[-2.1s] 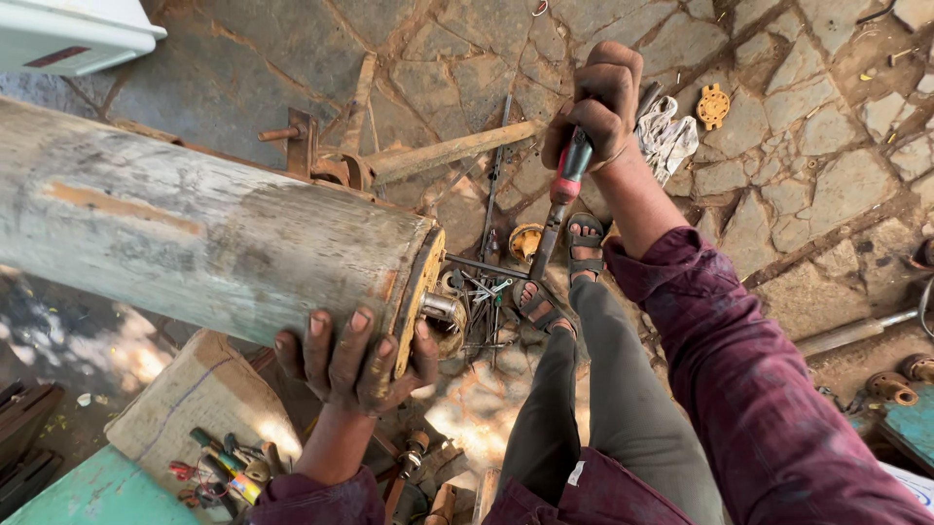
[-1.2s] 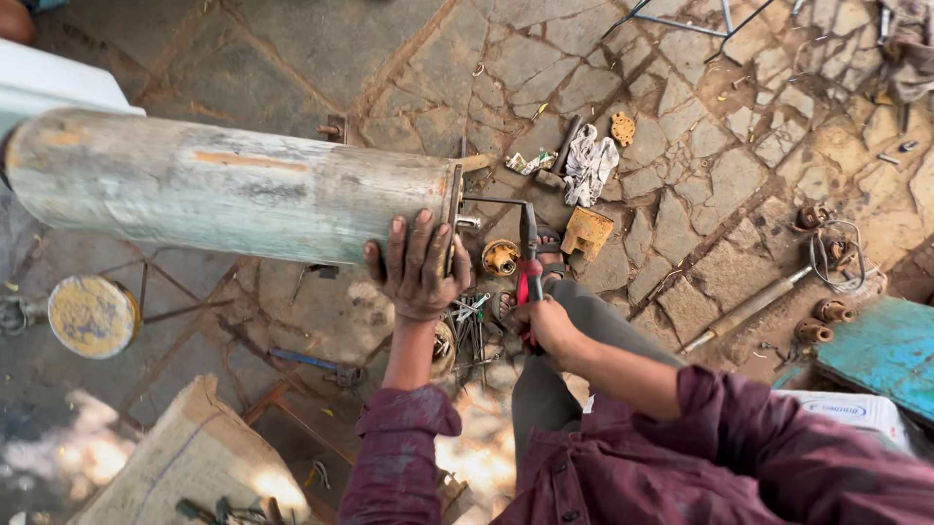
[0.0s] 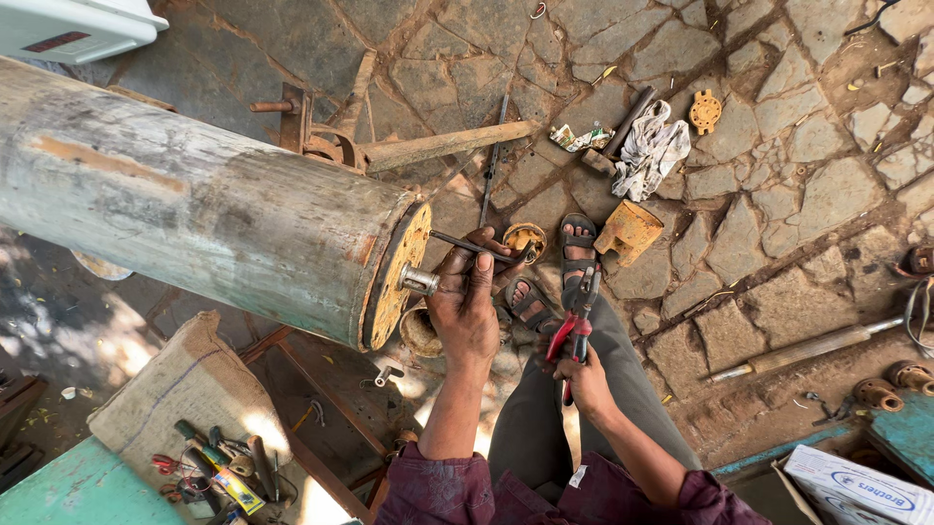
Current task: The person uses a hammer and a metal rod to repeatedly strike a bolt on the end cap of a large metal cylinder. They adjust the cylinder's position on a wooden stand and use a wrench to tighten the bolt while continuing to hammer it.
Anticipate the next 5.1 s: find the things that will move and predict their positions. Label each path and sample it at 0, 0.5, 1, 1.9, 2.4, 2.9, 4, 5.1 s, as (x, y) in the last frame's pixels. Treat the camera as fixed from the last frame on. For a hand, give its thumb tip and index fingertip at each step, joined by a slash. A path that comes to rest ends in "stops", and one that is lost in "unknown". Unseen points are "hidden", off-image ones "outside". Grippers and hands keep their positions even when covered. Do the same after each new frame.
large metal cylinder with yellow end cap: (190, 204) (190, 204) (190, 204) (165, 226) (224, 186) (205, 170) (206, 180) (206, 180)
pliers with red and black handles: (578, 324) (608, 270) (563, 183) (582, 159) (564, 293) (554, 291) (554, 256) (695, 284)
L-shaped metal hex key: (470, 245) (477, 243) (466, 239) (517, 248) hidden hidden (486, 191) (516, 193)
left hand: (485, 257)/(489, 235) (480, 255)/(485, 243) (471, 253)/(474, 240) (426, 326)/(390, 277) (406, 296)/(376, 242) (397, 299)/(362, 243) (486, 211)/(492, 203) (505, 190)/(519, 180)
right hand: (562, 366)/(556, 339) (595, 290)/(606, 239) (566, 103)/(565, 127) (565, 82)/(584, 81) (541, 347)/(540, 342) (537, 340)/(534, 336) (555, 304)/(558, 309) (684, 261)/(676, 265)

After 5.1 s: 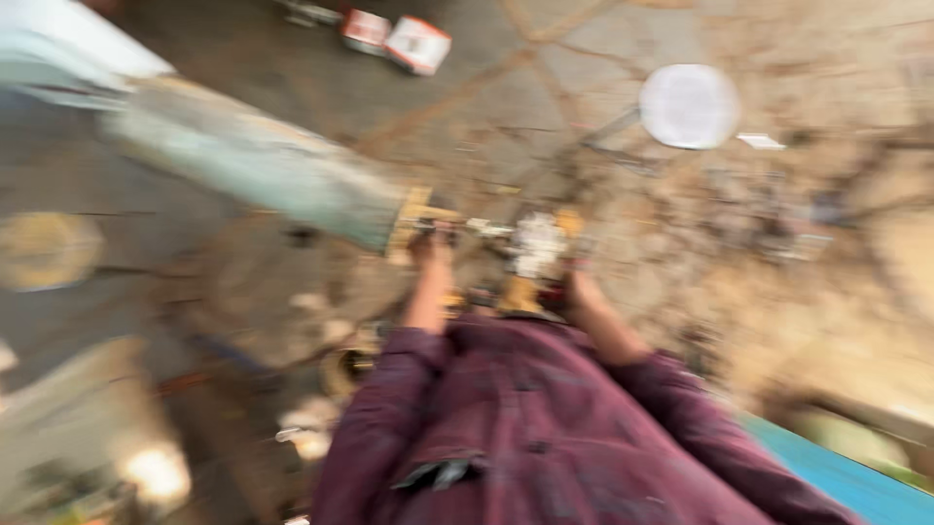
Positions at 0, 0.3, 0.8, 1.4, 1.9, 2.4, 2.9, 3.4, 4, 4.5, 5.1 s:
large metal cylinder with yellow end cap: (263, 163) (263, 163) (263, 163) (263, 163) (263, 163) (263, 163) (263, 163) (263, 163) (281, 170) (304, 163) (286, 174)
pliers with red and black handles: (562, 289) (575, 272) (562, 258) (542, 243) (507, 231) (484, 198) (498, 195) (498, 193) (505, 200) (486, 289) (486, 245)
L-shaped metal hex key: (456, 230) (461, 232) (443, 234) (432, 240) (442, 253) (446, 228) (451, 229) (455, 223) (464, 237) hidden hidden
left hand: (450, 224)/(457, 224) (461, 231)/(456, 228) (437, 227)/(442, 214) (428, 233)/(432, 227) (428, 244)/(415, 243) (438, 227)/(431, 224) (441, 225)/(439, 221) (461, 255)/(462, 254) (441, 224)/(431, 185) (434, 238)/(429, 200) (446, 204)/(425, 166)
right hand: (554, 273)/(551, 279) (566, 280)/(553, 280) (548, 277)/(538, 278) (539, 277)/(534, 270) (511, 231)/(506, 196) (485, 176)/(483, 174) (498, 172)/(497, 169) (497, 167)/(498, 162) (505, 173)/(511, 163) (463, 314)/(469, 298) (472, 250)/(488, 235)

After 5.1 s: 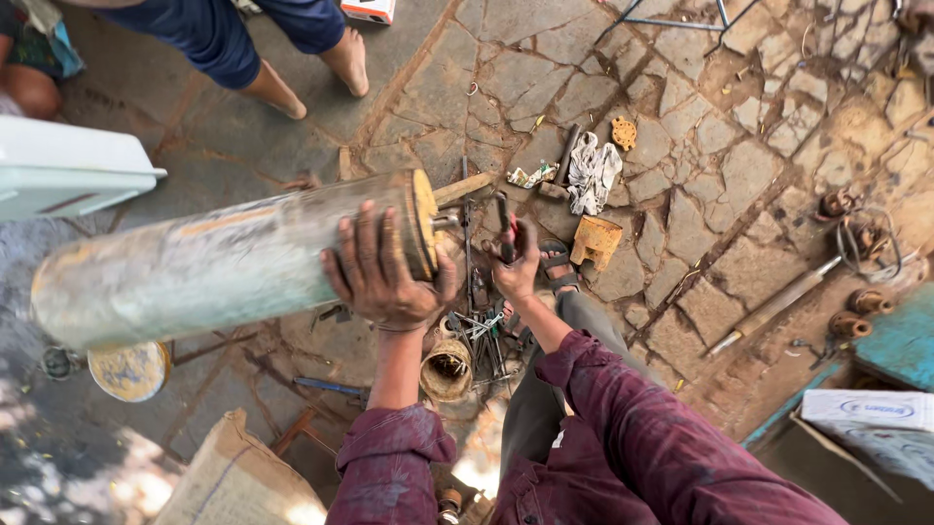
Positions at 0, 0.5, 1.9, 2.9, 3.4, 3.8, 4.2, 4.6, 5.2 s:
large metal cylinder with yellow end cap: (241, 265) (267, 272) (246, 265) (260, 277) stops
pliers with red and black handles: (508, 236) (503, 202) (534, 273) (543, 246) (673, 211) (679, 182) (605, 174) (578, 212) (576, 229)
L-shaped metal hex key: hidden (465, 186) (493, 213) (479, 223) (475, 217) (494, 234) (451, 267) (463, 262) (479, 239)
left hand: (436, 251)/(389, 213) (445, 229)/(395, 199) (442, 260)/(409, 219) (472, 217)/(473, 215) (470, 209)/(478, 212) (510, 234)/(518, 228) (464, 273)/(463, 259) (466, 262)/(467, 248) (471, 238)/(458, 242)
right hand: (494, 246)/(507, 224) (505, 216)/(503, 191) (526, 312)/(523, 312) (564, 274)/(568, 244) (662, 225)/(657, 229) (675, 214)/(663, 204) (619, 229)/(604, 207) (598, 244)/(577, 220) (581, 228)/(576, 197)

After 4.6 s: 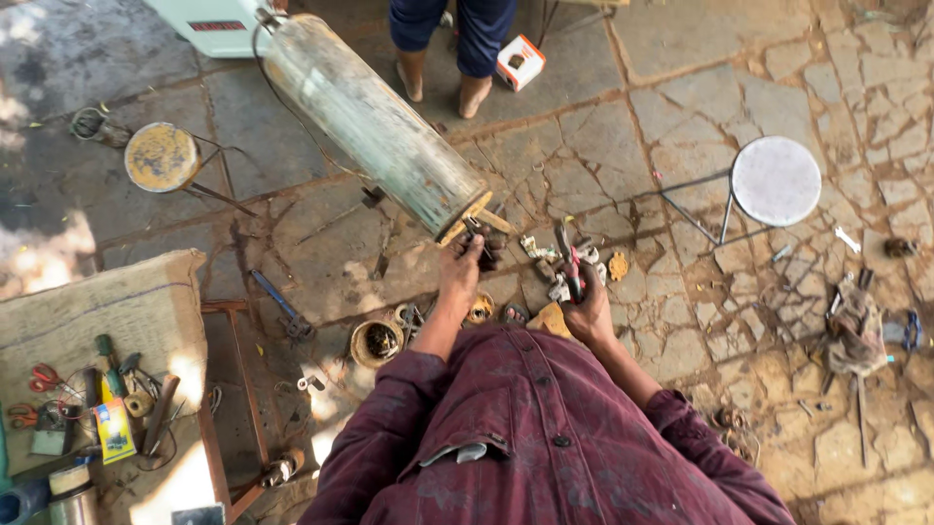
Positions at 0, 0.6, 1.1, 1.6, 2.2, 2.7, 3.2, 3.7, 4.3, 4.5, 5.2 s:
large metal cylinder with yellow end cap: (372, 124) (372, 124) (372, 124) (372, 124) (372, 124) (372, 124) (372, 124) (361, 110) (354, 85) (348, 77) (356, 89)
pliers with red and black handles: (571, 262) (568, 261) (540, 230) (528, 231) (506, 227) (516, 212) (522, 206) (520, 214) (530, 182) (546, 176) (555, 201)
L-shaped metal hex key: (479, 233) (496, 231) (487, 238) (488, 241) (472, 234) (464, 233) (477, 223) (486, 230) (483, 185) (490, 184) (501, 213)
left hand: (481, 233)/(487, 228) (494, 224)/(480, 225) (485, 223)/(488, 226) (484, 225)/(488, 228) (471, 221)/(475, 223) (465, 293)/(463, 275) (463, 444)/(532, 386) (476, 236)/(489, 228) (470, 202)/(483, 160) (469, 191)/(479, 142) (470, 207)/(494, 175)
right hand: (569, 293)/(566, 268) (569, 267)/(586, 234) (560, 201)/(539, 213) (533, 209)/(521, 218) (516, 222)/(505, 204) (520, 191)/(518, 184) (524, 189)/(520, 180) (527, 192)/(522, 189) (563, 128)/(541, 153) (575, 127)/(560, 147) (575, 154)/(562, 158)

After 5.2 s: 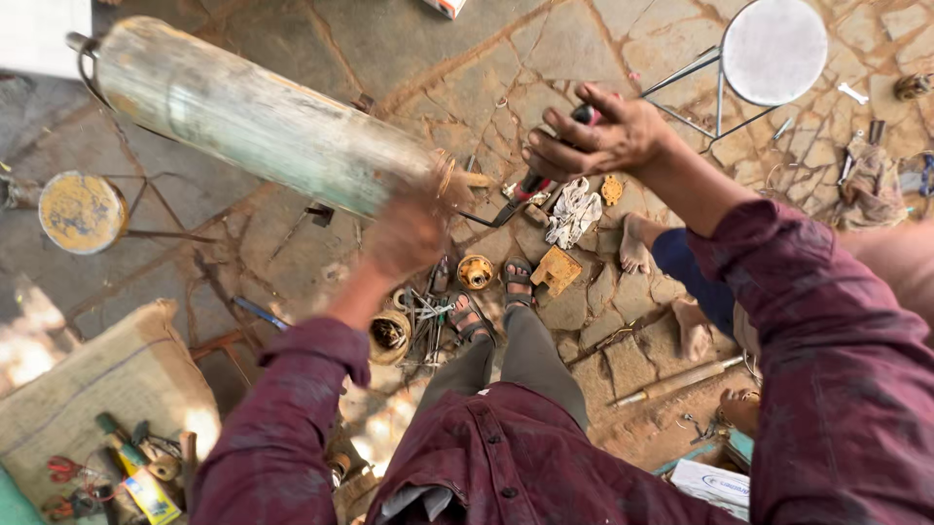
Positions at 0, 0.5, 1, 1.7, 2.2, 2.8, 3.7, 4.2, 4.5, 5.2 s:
large metal cylinder with yellow end cap: (277, 124) (274, 101) (274, 101) (274, 101) (274, 101) (284, 110) (286, 132) (274, 124) (286, 121) (297, 117)
pliers with red and black handles: (528, 190) (614, 263) (525, 307) (471, 204) (470, 203) (495, 179) (508, 180) (494, 175) (495, 234) (477, 236)
L-shaped metal hex key: (476, 219) (487, 242) (444, 247) (440, 216) (445, 209) (467, 193) hidden hidden hidden (472, 198)
left hand: (442, 216)/(456, 176) (486, 257)/(479, 239) (447, 245)/(454, 234) (437, 231)/(443, 228) (431, 225)/(420, 176) (458, 182)/(458, 120) (466, 187)/(453, 177) (481, 179)/(456, 164) (491, 172)/(468, 162) (491, 165)/(459, 164)
right hand: (535, 130)/(524, 146) (607, 283)/(609, 265) (511, 327)/(511, 312) (444, 225)/(452, 215) (444, 222)/(446, 216) (463, 197)/(467, 191) (482, 194)/(485, 196) (472, 192)/(480, 184) (482, 243)/(489, 226) (479, 247)/(480, 241)

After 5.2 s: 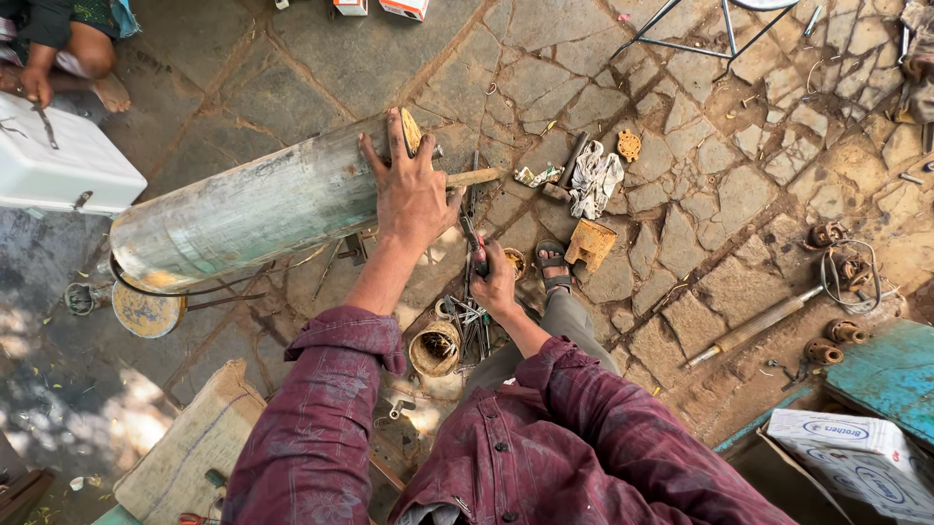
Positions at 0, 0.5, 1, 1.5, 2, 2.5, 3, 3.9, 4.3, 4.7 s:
large metal cylinder with yellow end cap: (266, 204) (296, 194) (281, 193) (270, 209) (237, 229) stops
pliers with red and black handles: (477, 251) (490, 250) (494, 264) (497, 274) (476, 294) (572, 263) (581, 266) (595, 247) (604, 244) (616, 239)
L-shaped metal hex key: (464, 216) (475, 195) (475, 195) (461, 192) (453, 209) (469, 203) (422, 208) (425, 201) (427, 209) (431, 199)
left hand: (462, 190)/(432, 197) (449, 222)/(455, 151) (432, 225)/(443, 144) (441, 210)/(442, 147) (459, 206)/(463, 211) (475, 216)/(470, 216) (431, 207)/(437, 205) (431, 197)/(437, 190) (428, 199)/(431, 197) (427, 193)/(424, 189)
right hand: (481, 261)/(481, 255) (481, 272)/(483, 255) (490, 287)/(487, 278) (489, 307)/(485, 325) (478, 333)/(482, 337) (564, 304)/(559, 295) (576, 297)/(569, 283) (591, 283)/(586, 263) (597, 278)/(593, 261) (611, 276)/(610, 260)

